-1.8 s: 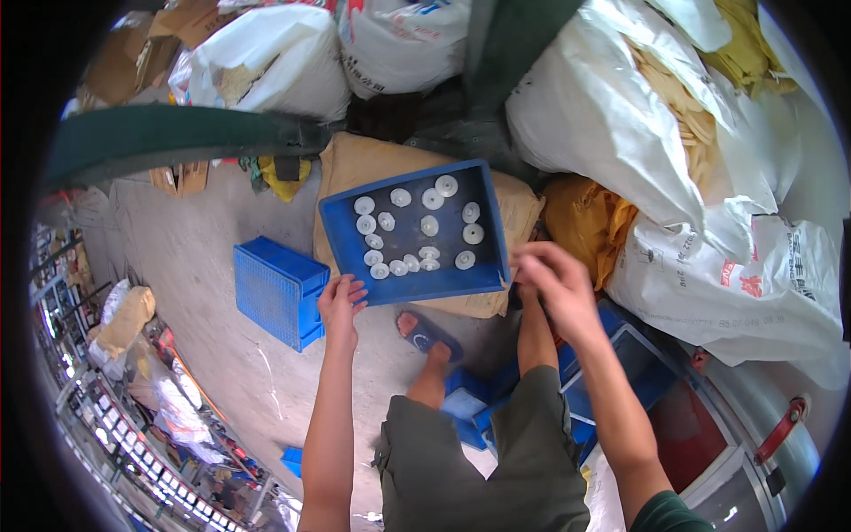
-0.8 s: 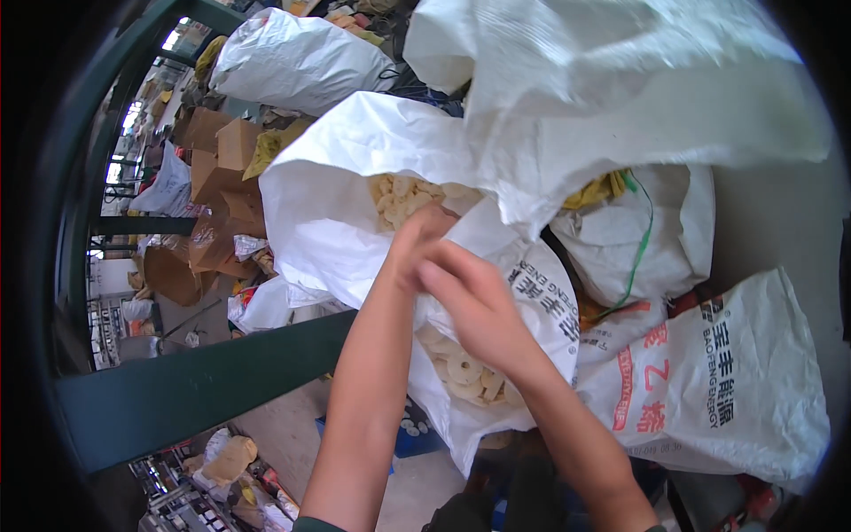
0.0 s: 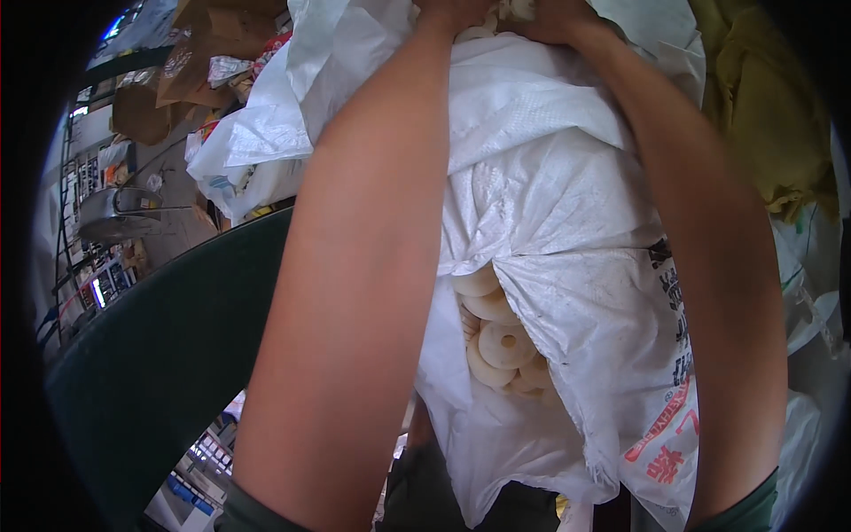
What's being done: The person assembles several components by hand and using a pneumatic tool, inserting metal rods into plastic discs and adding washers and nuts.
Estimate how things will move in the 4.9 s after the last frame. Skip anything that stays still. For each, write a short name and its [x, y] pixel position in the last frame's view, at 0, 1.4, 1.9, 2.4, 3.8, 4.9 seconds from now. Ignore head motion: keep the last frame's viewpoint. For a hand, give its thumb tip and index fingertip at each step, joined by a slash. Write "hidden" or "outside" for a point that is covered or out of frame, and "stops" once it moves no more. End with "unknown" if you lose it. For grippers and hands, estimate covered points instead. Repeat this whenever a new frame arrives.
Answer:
large blue plastic bin: [378, 371] [378, 371] [402, 295] [394, 293] [297, 487] [414, 495]
handful of white plastic discs: [503, 13] [353, 393] [356, 325] hidden hidden hidden
left hand: outside [330, 401]/[343, 388] [352, 337]/[355, 328] outside outside [402, 503]/[406, 502]
right hand: [474, 20]/outside [349, 408]/[360, 390] [440, 298]/[467, 285] [436, 349]/[446, 341] [293, 490]/[289, 482] [367, 501]/[367, 499]

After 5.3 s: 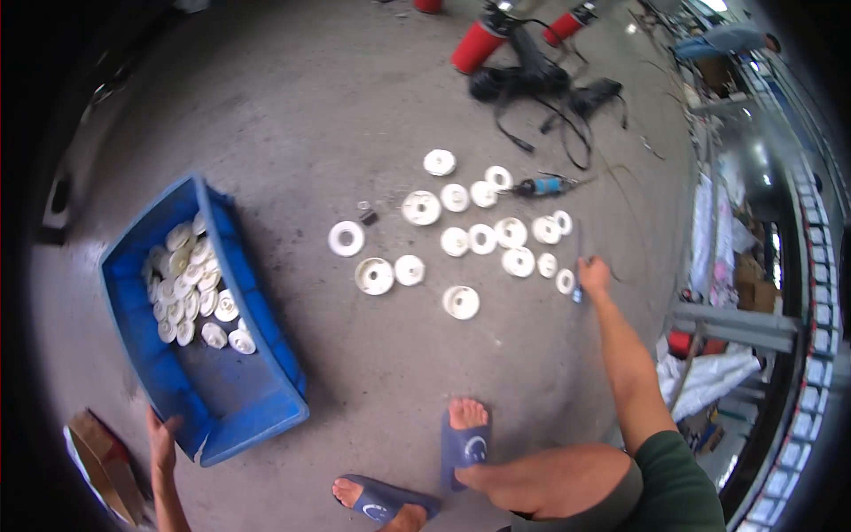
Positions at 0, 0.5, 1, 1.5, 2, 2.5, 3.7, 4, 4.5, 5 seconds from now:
large blue plastic bin: [206, 319] [189, 320] stops
metal shaft rod: [580, 259] [379, 392] [300, 475] [314, 487] [302, 493] [321, 452] [310, 473] [297, 501] outside outside
white plastic cup housing: [375, 277] [375, 277] [339, 319] [372, 361] [358, 419] [351, 419] [348, 446] [335, 461] [310, 501] [327, 471]
white plastic impeller disc: hidden [200, 345] [200, 345] [200, 345] [200, 345] [200, 345] [332, 393] [296, 477] [305, 522] [324, 486]
left hand: [169, 418]/[152, 386] [354, 433]/[327, 393] [340, 416]/[345, 415] [347, 430]/[347, 433] [348, 438]/[337, 425] [378, 451]/[334, 396] [337, 421]/[355, 418] [269, 434]/[327, 409] [287, 510]/[308, 453] [340, 481]/[324, 436]
right hand: [571, 265]/[580, 265] [402, 349]/[400, 337] [361, 329]/[343, 299] [404, 371]/[367, 340] [377, 439]/[333, 388] [340, 417]/[315, 382] [351, 388]/[335, 351] [333, 456]/[298, 455] [365, 493]/[349, 485] [445, 242]/[446, 233]

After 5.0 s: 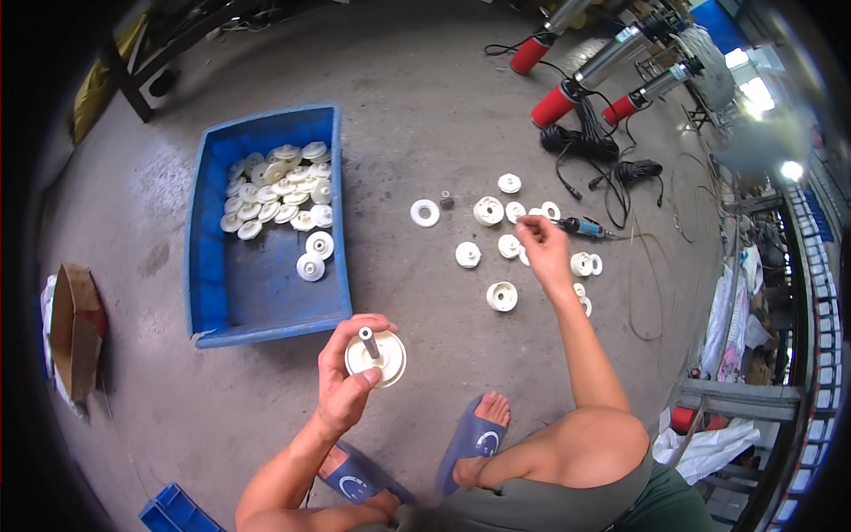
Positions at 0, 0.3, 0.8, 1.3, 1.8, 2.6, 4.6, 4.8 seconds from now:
metal shaft rod: [370, 343] [407, 340] [398, 338] [394, 321] [381, 331] [394, 358] [392, 342] [396, 343]
white plastic cup housing: [376, 359] [404, 346] [393, 346] [383, 343] [380, 357] [393, 341] hidden hidden
white plastic impeller disc: [376, 358] [404, 345] [393, 345] hidden hidden hidden hidden hidden
white plastic ring cover: [424, 213] [424, 213] [427, 230] [376, 323] [365, 358] hidden hidden hidden
white plastic cup housing: [551, 259] [551, 259] [551, 259] [551, 259] [551, 259] [563, 260] hidden [419, 320]
white plastic impeller disc: [310, 267] [310, 267] [310, 267] [310, 267] [310, 267] [310, 267] [379, 336] [375, 346]
left hand: [384, 374]/[390, 326] [427, 359]/[415, 323] [427, 375]/[392, 309] [426, 360]/[394, 308] [415, 366]/[392, 331] [401, 350]/[406, 348] [386, 358]/[386, 311] [382, 370]/[384, 320]
right hand: [522, 230]/[522, 227] [460, 239]/[462, 221] [426, 235]/[429, 220] [411, 342]/[388, 325] [398, 323]/[390, 303] [546, 264]/[563, 239] [392, 349]/[387, 335] [383, 352]/[383, 339]

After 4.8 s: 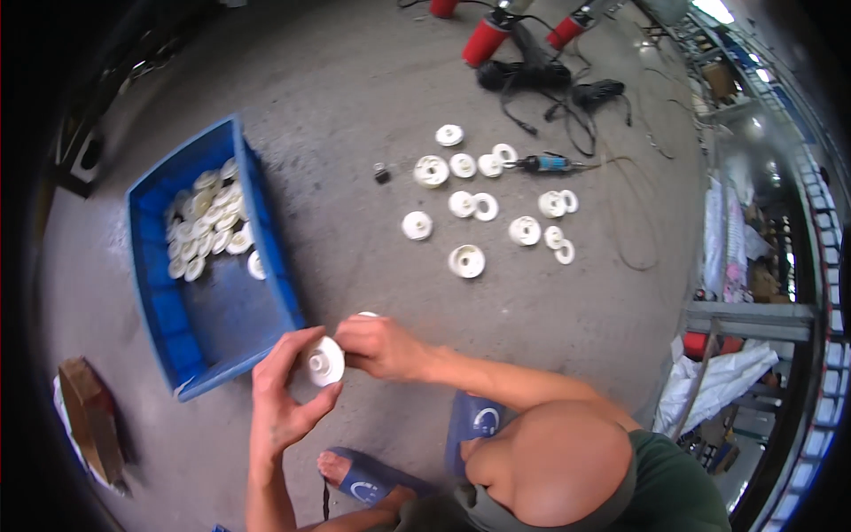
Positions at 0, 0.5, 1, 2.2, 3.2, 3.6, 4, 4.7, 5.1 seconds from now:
metal shaft rod: [350, 348] [359, 346] [361, 358] hidden hidden [405, 336] [401, 343] [398, 332] [407, 325]
white plastic cup housing: [366, 318] [373, 325] [379, 331] hidden hidden hidden hidden hidden hidden
white plastic impeller disc: [323, 362] [330, 355] [374, 333] hidden hidden hidden hidden hidden hidden
white plastic ring cover: [564, 251] [564, 251] [567, 253] [366, 336] [376, 339] hidden hidden hidden hidden
white plastic cup housing: [467, 261] [467, 261] [467, 261] [467, 261] [362, 351] [385, 336] [386, 342] [385, 338] [390, 331]
white plastic impeller disc: hidden hidden hidden [235, 245] [235, 245] [235, 245] [250, 254] [334, 340] [401, 321]
left hand: [336, 387]/[320, 335] [356, 369]/[331, 324] [378, 346]/[380, 333] [387, 348]/[370, 308] [405, 342]/[389, 308] [411, 350]/[370, 302] [410, 350]/[380, 317] [409, 343]/[385, 311] [406, 344]/[388, 311]
right hand: [339, 361]/[335, 348] [354, 355]/[348, 342] [574, 244]/[591, 237] [384, 363]/[371, 337] [385, 370]/[350, 323] [247, 274]/[238, 250] [249, 242]/[248, 238] [326, 317]/[336, 328] [397, 295]/[389, 316]

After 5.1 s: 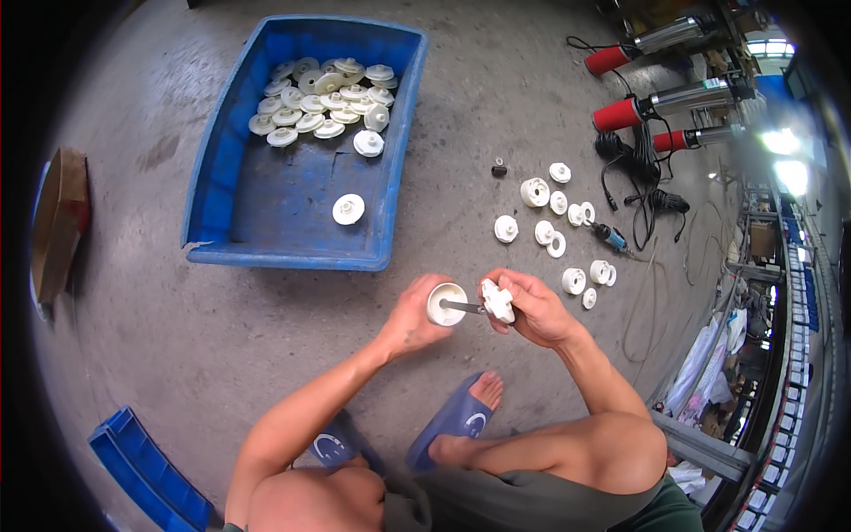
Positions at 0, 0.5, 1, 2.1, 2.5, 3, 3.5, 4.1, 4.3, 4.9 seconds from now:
metal shaft rod: [461, 307] [462, 303] [441, 309] [436, 310] [434, 310] [452, 315] [454, 320] [455, 307] [465, 292] hidden
white plastic impeller disc: [497, 301] [498, 300] [480, 320] hidden hidden hidden hidden hidden hidden hidden
white plastic ring cover: [556, 243] [556, 243] [556, 243] [482, 296] [439, 306] hidden hidden hidden hidden hidden
white plastic cup housing: [573, 281] [573, 281] [573, 281] [573, 281] [576, 281] [460, 311] [444, 314] [446, 305] [455, 295] [428, 294]
white plastic impeller disc: [348, 209] [348, 209] [348, 209] [348, 209] [348, 209] [348, 209] [348, 209] [376, 162] [479, 239] [462, 292]
left hand: [450, 324]/[451, 286] [450, 321]/[453, 285] [447, 323]/[445, 287] [456, 323]/[444, 281] [457, 328]/[444, 281] [456, 326]/[447, 284] [460, 337]/[446, 284] [460, 324]/[444, 280] [468, 311]/[454, 273] [450, 316]/[445, 278]
right hand: [501, 277]/[477, 291] [503, 280]/[485, 282] [488, 304]/[482, 295] [498, 315]/[498, 303] [566, 293]/[582, 268] [463, 346]/[475, 280] [405, 205]/[399, 165] [378, 177]/[366, 143] [487, 246]/[488, 224] [486, 314]/[490, 312]

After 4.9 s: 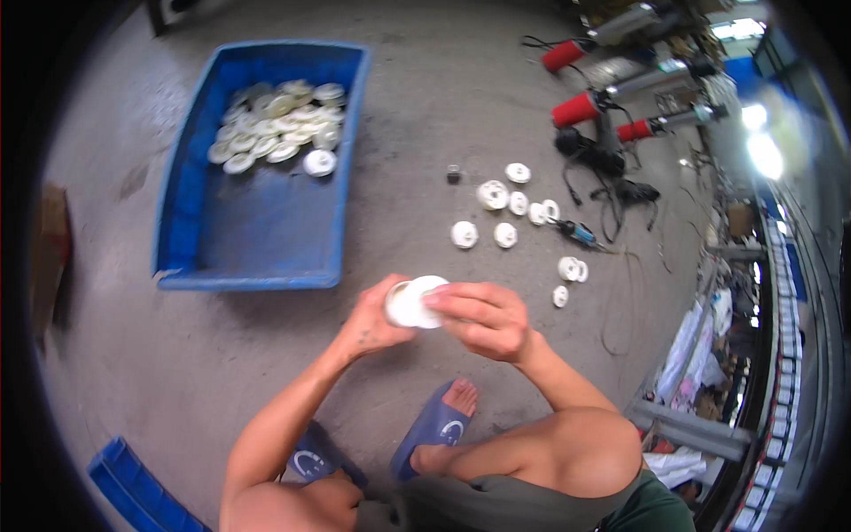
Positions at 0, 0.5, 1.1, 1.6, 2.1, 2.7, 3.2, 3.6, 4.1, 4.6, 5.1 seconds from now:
metal shaft rod: hidden hidden [391, 321] [429, 319] [402, 310] [420, 318] [424, 310] [430, 296] [457, 271] [452, 276] [455, 300]
white plastic cup housing: [400, 305] [418, 313] [417, 315] [435, 312] [421, 309] hidden hidden hidden hidden hidden hidden
white plastic impeller disc: [425, 301] [415, 314] [391, 317] [425, 317] hidden hidden hidden hidden hidden hidden hidden
white plastic ring cover: [581, 271] [581, 271] [581, 271] [600, 279] [402, 306] hidden hidden hidden hidden hidden hidden
white plastic cup housing: [569, 269] [569, 269] [569, 269] [569, 269] [569, 269] [431, 316] [421, 310] [422, 301] [443, 283] [440, 287] [444, 308]
white plastic impeller disc: [319, 162] [319, 162] [319, 162] [319, 162] [319, 162] [319, 162] [304, 163] [294, 164] [495, 221] [473, 255] [470, 276]
left hand: [423, 324]/[415, 287] [427, 324]/[407, 290] [423, 331]/[403, 289] [441, 333]/[429, 289] [428, 333]/[403, 272] [433, 333]/[426, 289] [436, 332]/[416, 285] [435, 320]/[423, 283] [461, 309]/[439, 264] [454, 315]/[435, 268] [453, 337]/[440, 288]
right hand: [450, 320]/[452, 318] [455, 342]/[457, 340] [510, 281]/[516, 270] [599, 274]/[607, 276] [495, 298]/[491, 281] [443, 348]/[439, 276] [336, 184]/[334, 169] [304, 157]/[296, 151] [510, 209]/[485, 198] [486, 239]/[456, 236] [481, 268]/[453, 258]

